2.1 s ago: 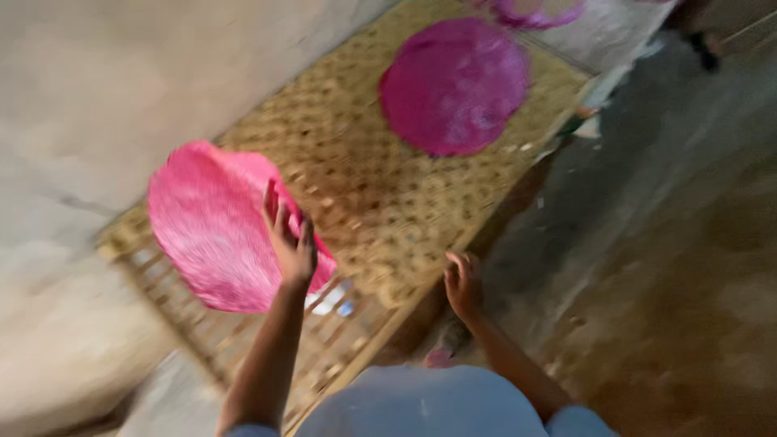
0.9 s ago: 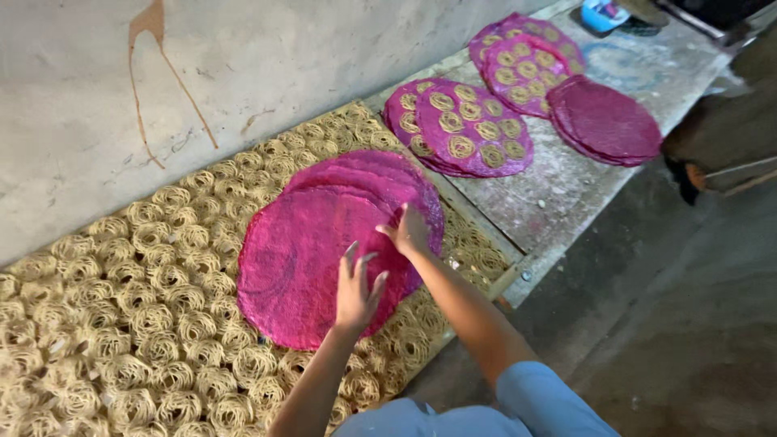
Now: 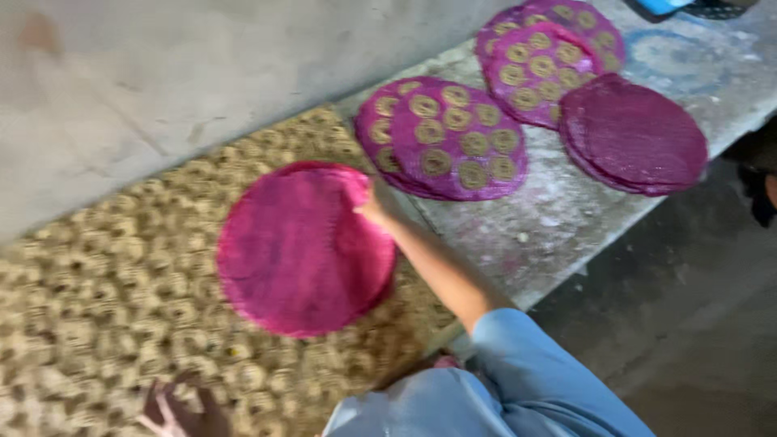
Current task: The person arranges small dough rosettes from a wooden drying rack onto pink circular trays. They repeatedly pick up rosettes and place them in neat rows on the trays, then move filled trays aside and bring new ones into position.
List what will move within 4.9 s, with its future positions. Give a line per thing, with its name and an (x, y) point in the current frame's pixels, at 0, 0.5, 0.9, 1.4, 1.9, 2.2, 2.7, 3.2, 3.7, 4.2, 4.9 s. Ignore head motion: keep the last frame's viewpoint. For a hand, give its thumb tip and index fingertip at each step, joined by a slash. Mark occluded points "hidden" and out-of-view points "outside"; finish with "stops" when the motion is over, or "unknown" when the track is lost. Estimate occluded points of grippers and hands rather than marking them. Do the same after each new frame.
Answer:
round pink tray sheet: (306, 249) (289, 256) (296, 252) (281, 228) (659, 62) (650, 148) (639, 135) (639, 135) (639, 135) hidden hidden
stack of round pink tray sheets: (308, 245) (300, 250) (307, 252) (298, 240) (677, 62) (658, 144) (663, 119) (663, 119) (663, 119) hidden hidden
round pink tray sheet: (459, 140) (459, 140) (459, 140) (459, 140) (459, 140) (459, 140) (459, 151) (458, 149) (465, 202) outside outside
dough rosette: (487, 114) (487, 114) (487, 114) (487, 114) (487, 114) (487, 114) (483, 123) (483, 125) (491, 156) outside outside
dough rosette: (455, 96) (455, 96) (455, 96) (455, 96) (455, 96) (455, 96) (453, 104) (447, 104) (427, 127) outside outside
dough rosette: (504, 141) (504, 141) (504, 141) (504, 141) (504, 141) (504, 141) (499, 150) (499, 152) (523, 202) outside outside
dough rosette: (456, 119) (456, 119) (456, 119) (456, 119) (456, 119) (456, 119) (454, 127) (451, 130) (444, 180) outside outside
dough rosette: (424, 106) (424, 106) (424, 106) (424, 106) (424, 106) (424, 106) (422, 113) (420, 117) (390, 164) outside outside
dough rosette: (429, 131) (429, 131) (429, 131) (429, 131) (429, 131) (429, 131) (427, 140) (425, 143) (412, 213) outside outside
dough rosette: (435, 161) (435, 161) (435, 161) (435, 161) (435, 161) (435, 161) (432, 170) (432, 172) (432, 262) outside outside
dough rosette: (474, 143) (474, 143) (474, 143) (474, 143) (474, 143) (474, 143) (469, 152) (469, 157) (481, 225) outside outside
dough rosette: (471, 175) (471, 175) (471, 175) (471, 175) (471, 175) (471, 175) (471, 182) (471, 186) (502, 281) outside outside
dough rosette: (501, 168) (501, 168) (501, 168) (501, 168) (501, 168) (501, 168) (497, 179) (498, 182) (532, 256) outside outside
left hand: (201, 383)/(182, 381) (311, 378)/(293, 388) outside outside (388, 302)/(376, 306) (417, 209)/(402, 198) (396, 190)/(373, 196) (405, 184)/(393, 182) (385, 271)/(359, 266) outside outside
right hand: (351, 210)/(368, 179) (340, 214)/(349, 186) (347, 206)/(352, 197) (293, 179)/(309, 133) (739, 67)/(743, 56) (663, 139)/(701, 125) (463, 108)/(455, 95) (461, 102)/(463, 97) (466, 113)/(474, 106) (231, 396)/(233, 387) outside

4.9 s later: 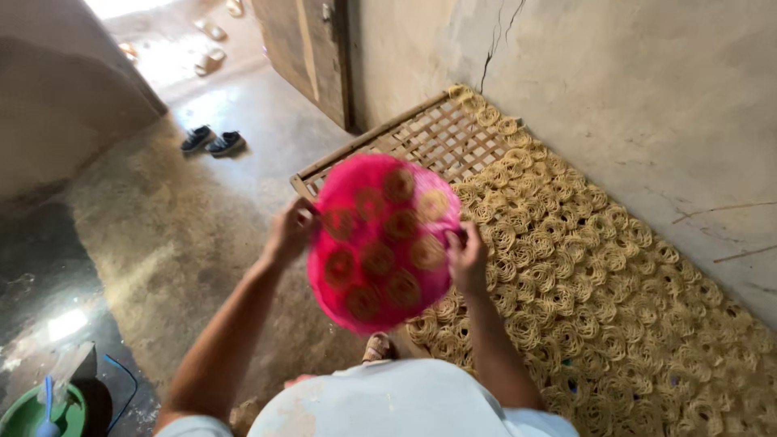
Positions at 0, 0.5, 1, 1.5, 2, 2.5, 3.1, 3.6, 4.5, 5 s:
round pink tray sheet: (384, 240) (358, 172) (367, 193) (367, 187) stops
dough rosette: (426, 252) (392, 198) (396, 206) (433, 232) (422, 261) (424, 259) (424, 259) (424, 259) (424, 259) hidden
dough rosette: (431, 205) (402, 165) (412, 184) (407, 177) (411, 186) (388, 243) (403, 278) (403, 278) (403, 278) hidden
dough rosette: (403, 289) (366, 214) (375, 236) (370, 226) (370, 226) (368, 233) (367, 241) (383, 295) (384, 281) hidden
dough rosette: (399, 226) (374, 169) (382, 186) (378, 179) (378, 179) (378, 179) (378, 179) (380, 184) (380, 186) (419, 212)
dough rosette: (398, 185) (382, 143) (389, 161) (384, 157) stops
dough rosette: (368, 203) (354, 149) (360, 164) (355, 153) stops
dough rosette: (339, 223) (326, 160) (331, 177) stops
dough rosette: (378, 259) (350, 188) (359, 206) (354, 197) stops
dough rosette: (339, 265) (319, 191) (327, 212) (322, 206) stops
dough rosette: (361, 302) (333, 217) (343, 238) (337, 229) stops
left hand: (317, 217)/(315, 213) (312, 156)/(313, 152) (316, 178)/(327, 176) (354, 165)/(360, 156) (408, 183)/(414, 173) (384, 238)/(394, 234) (363, 247)/(376, 246) (373, 198)/(394, 189) (377, 192)/(380, 187) (381, 186)/(388, 176)
right hand: (452, 229)/(451, 233) (434, 191)/(437, 185) (383, 215)/(391, 213) (445, 236)/(443, 234) (428, 265)/(441, 263) (399, 256)/(403, 253) (379, 263)/(393, 271) (381, 304)/(397, 308) (389, 298)/(407, 293) (422, 224)/(425, 224)

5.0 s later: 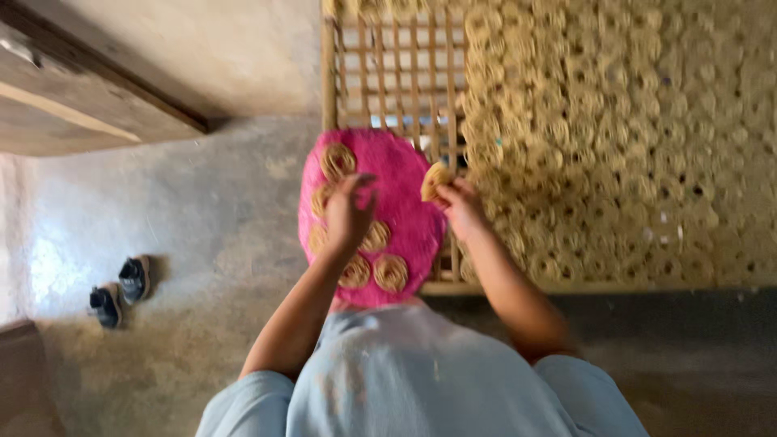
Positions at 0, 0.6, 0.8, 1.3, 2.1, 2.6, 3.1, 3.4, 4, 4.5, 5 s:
round pink tray sheet: (371, 216) (371, 216) (371, 216) (371, 216) (360, 221) (401, 182) stops
dough rosette: (436, 182) (453, 25) (452, 30) (455, 30) (455, 30) (455, 30) (455, 30) (455, 30) hidden hidden hidden
dough rosette: (338, 161) (341, 165) (342, 166) (417, 64) (421, 27) stops
dough rosette: (323, 200) (323, 200) (323, 200) (325, 199) (328, 196) (382, 134) (385, 135) (401, 98) (405, 28) (410, 35) (408, 34)
dough rosette: (319, 240) (319, 240) (319, 240) (319, 240) (308, 236) (344, 152) (353, 159) (354, 165) (339, 171) (351, 147) (358, 136)
dough rosette: (375, 235) (375, 235) (375, 235) (375, 235) (370, 236) (391, 190) stops
dough rosette: (352, 271) (352, 271) (352, 271) (352, 271) (350, 270) (350, 201) stops
dough rosette: (390, 272) (390, 272) (390, 272) (390, 272) (389, 273) (376, 232) stops
left hand: (374, 196)/(369, 179) (338, 177)/(330, 169) (345, 172)/(338, 165) (360, 132)/(354, 115) (305, 245)/(301, 222) (327, 135)/(321, 114) (363, 159)/(361, 146) (351, 168)/(353, 156) (347, 169)/(351, 172) (350, 146)/(356, 147) (357, 134)/(361, 137)
right hand: (438, 181)/(435, 177) (451, 23)/(465, 4) (456, 33)/(467, 8) (421, 57)/(417, 55) (407, 185)/(414, 167) (451, 170)/(474, 142) (391, 162)/(390, 153) (411, 83)/(411, 86) (418, 26)/(420, 2) (436, 27)/(441, 17) (419, 31)/(424, 24)

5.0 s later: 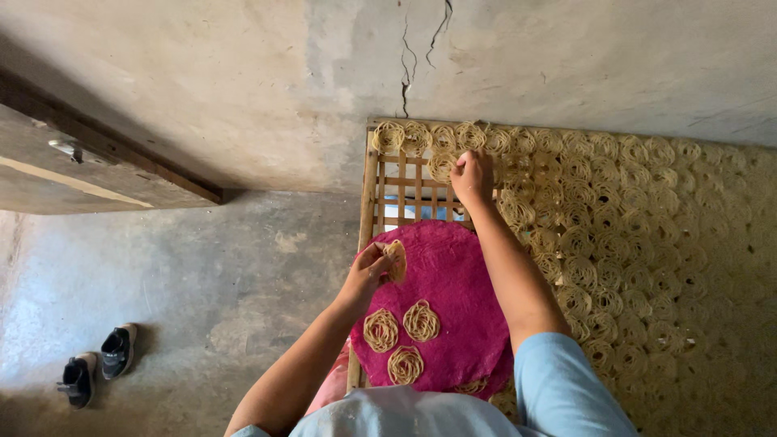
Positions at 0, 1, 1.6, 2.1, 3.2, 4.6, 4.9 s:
dough rosette: (392, 261) (404, 191) (409, 170) stops
dough rosette: (420, 322) (420, 322) (423, 324) (444, 357) (389, 168) stops
dough rosette: (380, 330) (380, 330) (380, 330) (380, 330) (390, 342) (491, 200) (492, 202)
dough rosette: (404, 365) (404, 365) (404, 365) (404, 365) (404, 365) (400, 360) (422, 355)
left hand: (389, 254)/(391, 255) (395, 203)/(397, 186) (421, 318)/(424, 297) (443, 367)/(443, 339) (389, 337)/(388, 322) (362, 350)/(351, 328) (378, 339)/(384, 327)
right hand: (453, 162)/(459, 158) (406, 178)/(402, 184) (415, 187)/(416, 164) (462, 346)/(448, 350) (402, 215)/(404, 218) (500, 192)/(513, 175) (419, 326)/(427, 329)

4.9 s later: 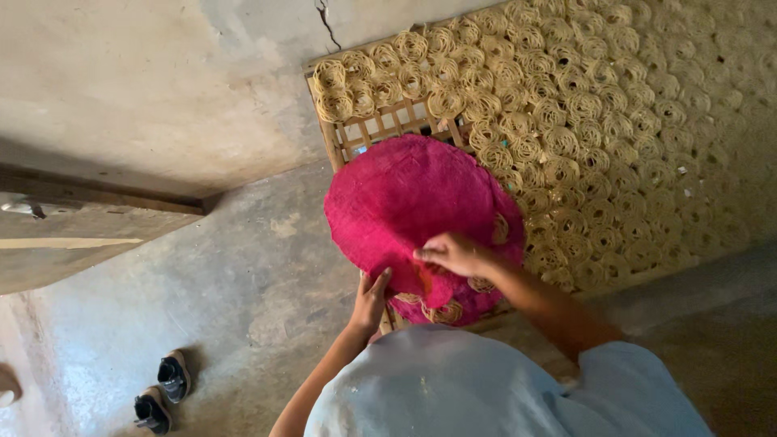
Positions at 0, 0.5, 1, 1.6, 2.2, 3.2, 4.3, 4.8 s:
round pink tray sheet: (413, 218) (391, 224) (377, 235) (695, 128) (715, 148) stops
round pink tray sheet: (444, 245) (444, 245) (444, 245) (425, 236) (425, 234) (601, 187) stops
dough rosette: (429, 269) (464, 171) (459, 125) stops
dough rosette: hidden hidden hidden (394, 244) (389, 241) (542, 183) (468, 152) (459, 152)
dough rosette: hidden hidden hidden (380, 206) (373, 203) (556, 147) (556, 147) (547, 147)
dough rosette: hidden hidden hidden (415, 182) (408, 179) (594, 128) stops
dough rosette: hidden hidden hidden (435, 231) (429, 228) (608, 181) stops
left hand: (386, 273)/(389, 261) (347, 274)/(350, 267) (343, 282)/(345, 270) (380, 268)/(350, 262) (367, 276)/(361, 273) (510, 228)/(509, 218) (423, 209)/(424, 204) (452, 157)/(441, 142)
right hand: (418, 247)/(427, 248) (473, 167)/(469, 166) (449, 128)/(467, 95) (752, 124)/(754, 115) (481, 187)/(490, 182) (545, 177)/(553, 162) (477, 138)/(474, 119) (543, 143)/(550, 136)

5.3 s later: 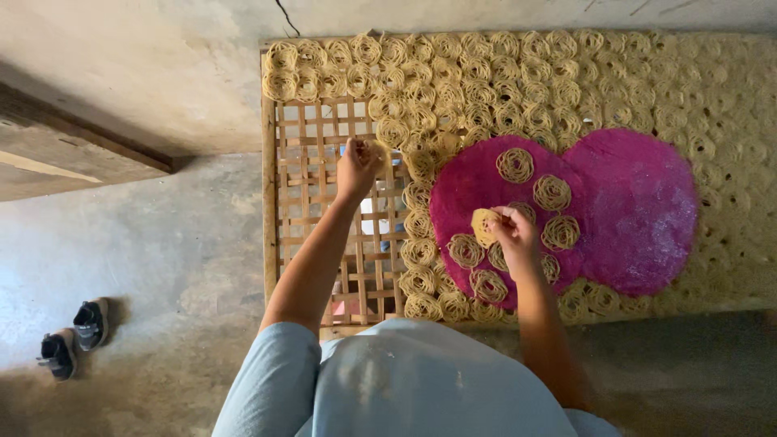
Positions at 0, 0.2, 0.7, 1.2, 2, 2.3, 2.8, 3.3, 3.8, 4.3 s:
dough rosette: (374, 155) (393, 163) (394, 164) (383, 169) (389, 162) stops
dough rosette: (486, 226) (483, 235) (488, 245) (495, 247) (392, 201) (390, 196) (392, 195) stops
dough rosette: (515, 165) (515, 165) (515, 165) (515, 165) (515, 165) (515, 165) (515, 165) (516, 164) (514, 164) (543, 143)
dough rosette: (521, 215) (521, 215) (521, 215) (521, 215) (521, 215) (521, 215) (521, 215) (519, 217) (518, 220) (522, 246)
left hand: (379, 154)/(366, 149) (398, 156)/(391, 146) (405, 162)/(401, 156) (383, 158)/(377, 137) (382, 187)/(397, 186) (385, 189)/(392, 181) (381, 193)/(379, 182) (414, 208)/(416, 200) (503, 218)/(504, 198) (508, 238)/(507, 236)
right hand: (490, 221)/(489, 214) (491, 229)/(490, 222) (493, 240)/(493, 232) (498, 242)/(499, 233) (401, 210)/(397, 200) (395, 192)/(394, 191) (406, 194)/(405, 184) (488, 182)/(497, 173) (506, 166)/(510, 158) (541, 123)/(542, 125)

